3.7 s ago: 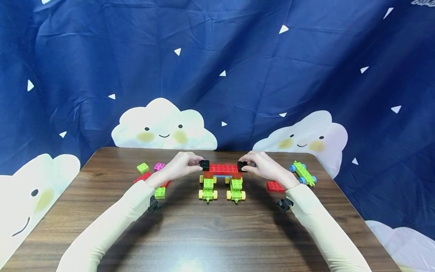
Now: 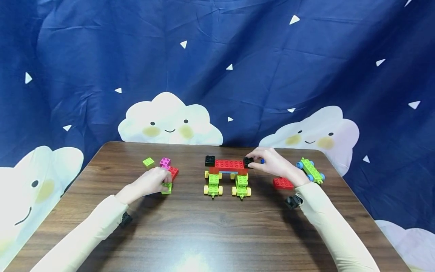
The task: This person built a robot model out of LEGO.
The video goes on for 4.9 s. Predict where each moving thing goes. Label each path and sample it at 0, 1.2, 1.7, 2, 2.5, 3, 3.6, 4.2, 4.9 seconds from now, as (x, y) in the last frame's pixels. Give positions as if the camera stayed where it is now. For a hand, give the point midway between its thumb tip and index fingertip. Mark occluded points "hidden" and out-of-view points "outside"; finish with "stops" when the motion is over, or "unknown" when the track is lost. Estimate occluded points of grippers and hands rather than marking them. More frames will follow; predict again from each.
lime green square brick: (167, 188) (178, 187) (187, 164) (195, 152) (218, 151) (224, 156) (225, 160) stops
left hand: (173, 188) (184, 187) (192, 164) (201, 153) (222, 151) (230, 157) (231, 161) stops

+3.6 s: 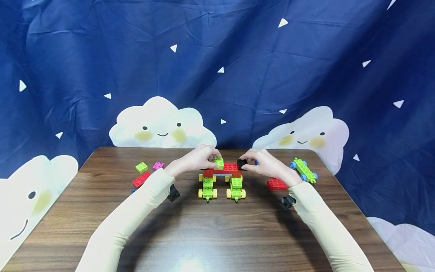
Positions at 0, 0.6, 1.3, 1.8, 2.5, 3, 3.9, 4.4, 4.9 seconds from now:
right hand: (246, 164) (246, 164) (246, 164) (246, 164) (246, 165) (246, 164) (245, 165) (245, 165) (258, 161)

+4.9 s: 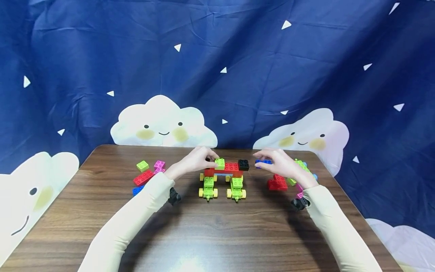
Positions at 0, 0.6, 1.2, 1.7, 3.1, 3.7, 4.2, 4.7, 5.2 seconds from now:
lime green square brick: (292, 181) (292, 181) (290, 180) (289, 178) (255, 155) (237, 157) (231, 164) stops
right hand: (260, 161) (291, 167) (294, 176) (292, 179) (260, 154) (240, 157) (235, 163) stops

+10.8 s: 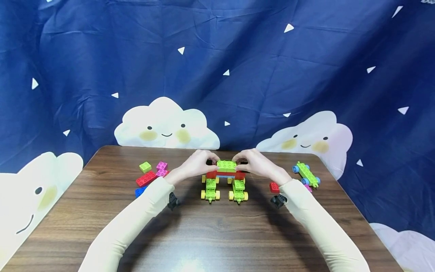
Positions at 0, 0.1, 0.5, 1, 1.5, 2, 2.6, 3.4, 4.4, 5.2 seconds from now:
blue rectangular brick: (141, 192) (141, 192) (141, 192) (141, 192) (141, 192) (141, 192) (141, 192) (148, 193) (154, 181) (180, 159)
left hand: (224, 166) (224, 166) (224, 163) (214, 156) (202, 158) (191, 165) (179, 174) (156, 188) (157, 180) (179, 158)

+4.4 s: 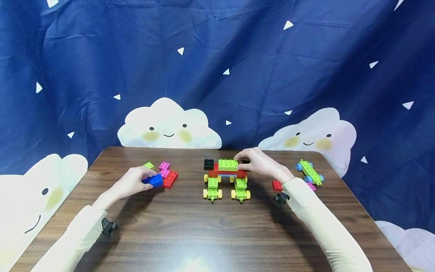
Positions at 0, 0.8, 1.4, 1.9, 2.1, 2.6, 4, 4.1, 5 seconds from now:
blue rectangular brick: (153, 181) (176, 158) (200, 151) (217, 155) (223, 157) (229, 159) stops
left hand: (160, 180) (181, 158) (204, 151) (223, 155) (227, 157) (233, 160) (227, 161) stops

